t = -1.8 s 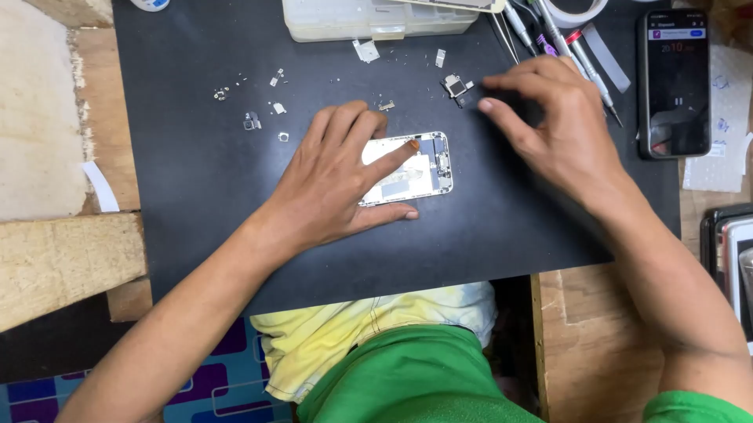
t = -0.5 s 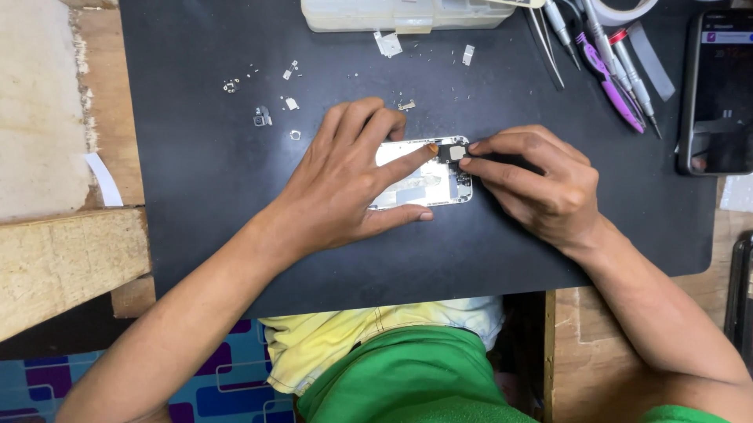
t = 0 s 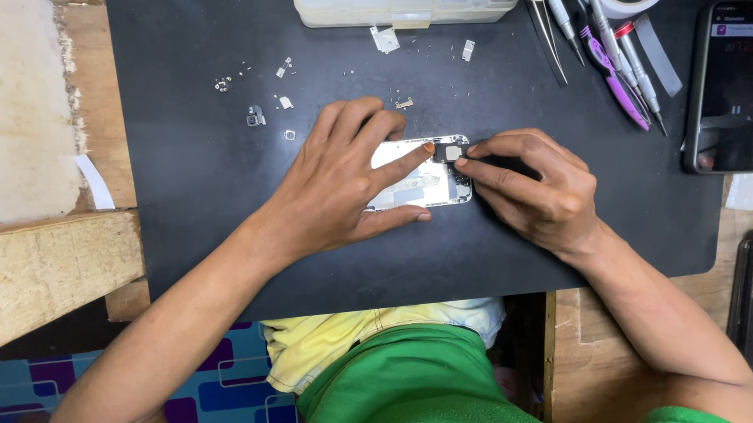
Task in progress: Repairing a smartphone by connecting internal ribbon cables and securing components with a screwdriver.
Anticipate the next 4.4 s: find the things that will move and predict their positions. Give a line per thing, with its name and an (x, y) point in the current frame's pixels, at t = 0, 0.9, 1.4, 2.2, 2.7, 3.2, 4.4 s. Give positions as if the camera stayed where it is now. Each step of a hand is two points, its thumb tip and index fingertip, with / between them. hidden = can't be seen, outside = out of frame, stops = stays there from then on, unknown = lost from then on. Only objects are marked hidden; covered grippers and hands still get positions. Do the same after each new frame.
left hand: (433, 213)/(427, 148) (434, 198)/(419, 152) (432, 192)/(420, 151) (430, 193)/(427, 152) (432, 195)/(431, 151) stops

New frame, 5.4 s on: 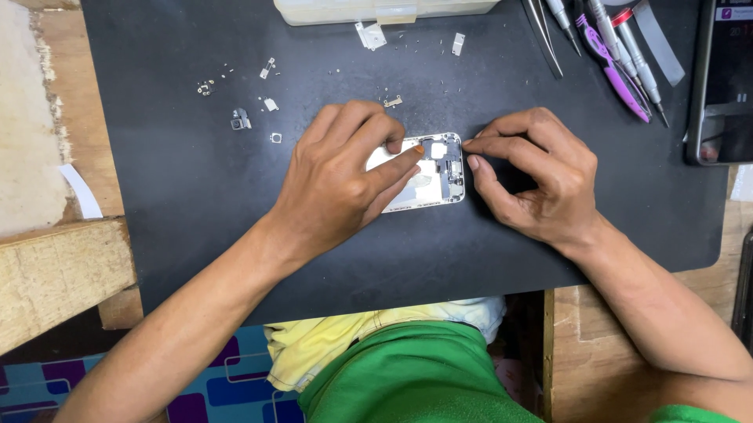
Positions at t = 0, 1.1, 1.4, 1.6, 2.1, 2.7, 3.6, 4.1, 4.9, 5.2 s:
left hand: (420, 153)/(416, 152) (420, 158)/(409, 160) (420, 154)/(403, 164) (420, 156)/(403, 161) (421, 159)/(407, 161) (425, 172)/(414, 158) (422, 145)/(411, 152) (429, 140)/(416, 153) (429, 143)/(428, 151) (433, 151)/(422, 146)
right hand: (473, 150)/(470, 148) (457, 158)/(462, 153) (452, 174)/(454, 167) (453, 172)/(455, 165) (455, 166)/(457, 161) (463, 168)/(466, 161) (466, 154)/(468, 149) (477, 150)/(475, 148) (470, 154)/(471, 144) (469, 153)/(470, 145)

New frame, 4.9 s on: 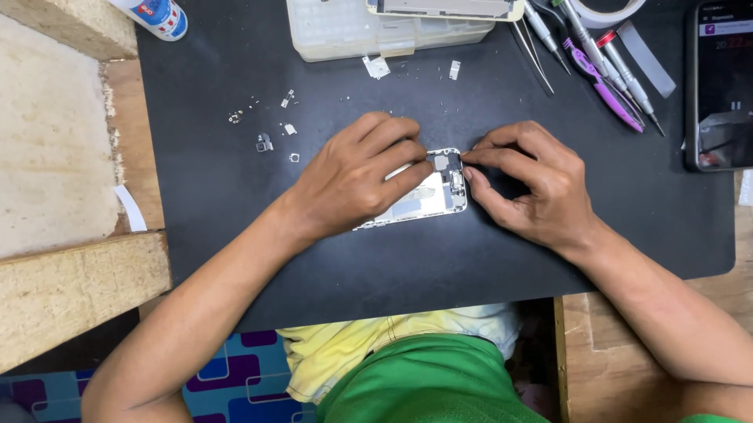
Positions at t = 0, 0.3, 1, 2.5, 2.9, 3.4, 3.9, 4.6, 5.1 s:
small black and silver speaker module: (440, 162) (439, 162) (436, 162) (437, 161) (443, 164) (480, 147) (476, 150) hidden hidden
left hand: (426, 156)/(425, 163) (430, 163)/(419, 159) (421, 166)/(417, 159) (420, 159)/(417, 156) (431, 153)/(431, 151) (434, 181)/(419, 172) (441, 201)/(424, 162) (439, 218)/(440, 157) (439, 214)/(434, 160)
right hand: (465, 165)/(466, 157) (465, 164)/(465, 157) (456, 173)/(458, 160) (449, 170)/(454, 148) (454, 170)/(463, 156) (500, 135)/(500, 136) (494, 137)/(492, 139) (500, 171)/(455, 162) (496, 176)/(455, 159)

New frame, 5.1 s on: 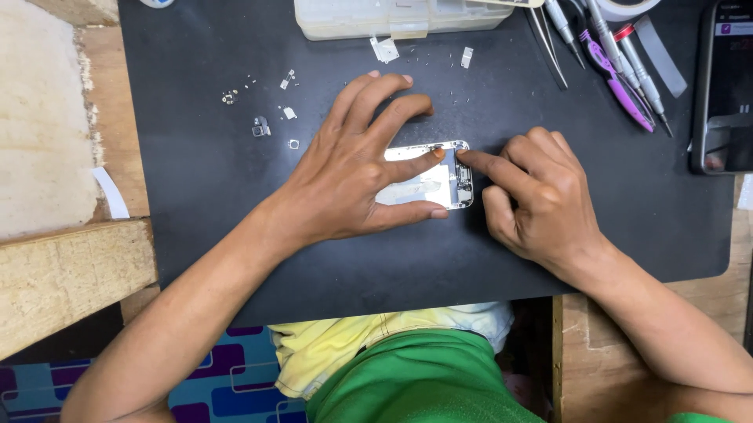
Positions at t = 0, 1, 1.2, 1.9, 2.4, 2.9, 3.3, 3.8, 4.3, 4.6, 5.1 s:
small black and silver speaker module: hidden (495, 197) (496, 178) (454, 156) (456, 163) (450, 165) (447, 157) stops
left hand: (449, 211)/(446, 154) (433, 171)/(443, 157) (439, 169)/(447, 156) (448, 166)/(436, 147) (453, 172)/(441, 152) (445, 170)/(434, 155) (443, 164)/(430, 153) (443, 165)/(432, 153) (444, 165)/(436, 153) (445, 163)/(435, 156) (445, 159)/(428, 158)
right hand: (506, 172)/(464, 153) (517, 172)/(470, 151) (517, 149)/(486, 136) (475, 150)/(472, 143) (477, 153)/(472, 149) (512, 136)/(498, 127) (506, 138)/(491, 133) (500, 140)/(487, 136) (491, 150)/(478, 148) (480, 168)/(464, 158) (475, 171)/(465, 157)

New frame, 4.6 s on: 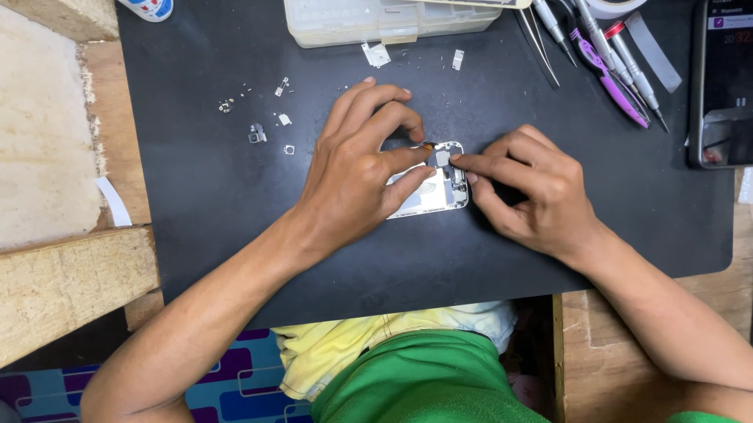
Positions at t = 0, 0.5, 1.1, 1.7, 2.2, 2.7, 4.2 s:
left hand: (437, 165)/(427, 158) (437, 161)/(420, 161) (437, 169)/(422, 167) (425, 168)/(419, 154) (425, 180)/(416, 158) (426, 186)/(415, 156) (427, 186)/(431, 152)

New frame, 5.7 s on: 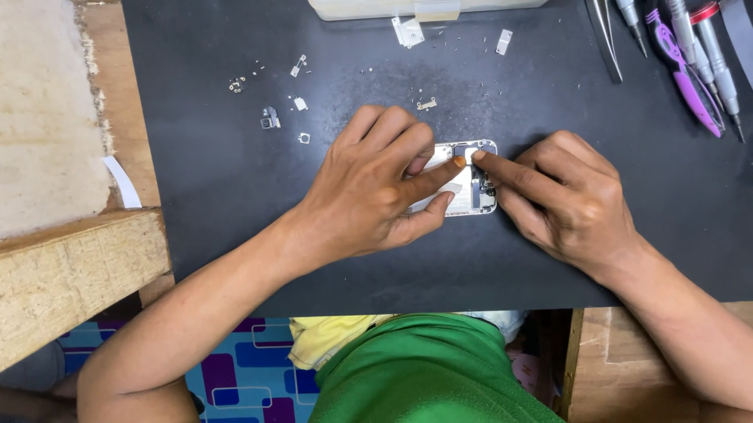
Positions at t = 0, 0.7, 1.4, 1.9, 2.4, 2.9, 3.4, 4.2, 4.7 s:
silver screwdriver with red cap: (722, 69) (722, 69) (722, 69) (713, 56) outside (643, 99) (631, 46) (614, 55) (635, 28)
left hand: (451, 184)/(471, 158) (453, 184)/(462, 162) (457, 195)/(466, 164) stops
right hand: (496, 169)/(481, 155) (503, 165)/(493, 158) (520, 160)/(509, 152) (709, 68)/(718, 51) outside (601, 116)/(724, 46) (597, 55)/outside (580, 58)/(705, 13) (608, 22)/outside

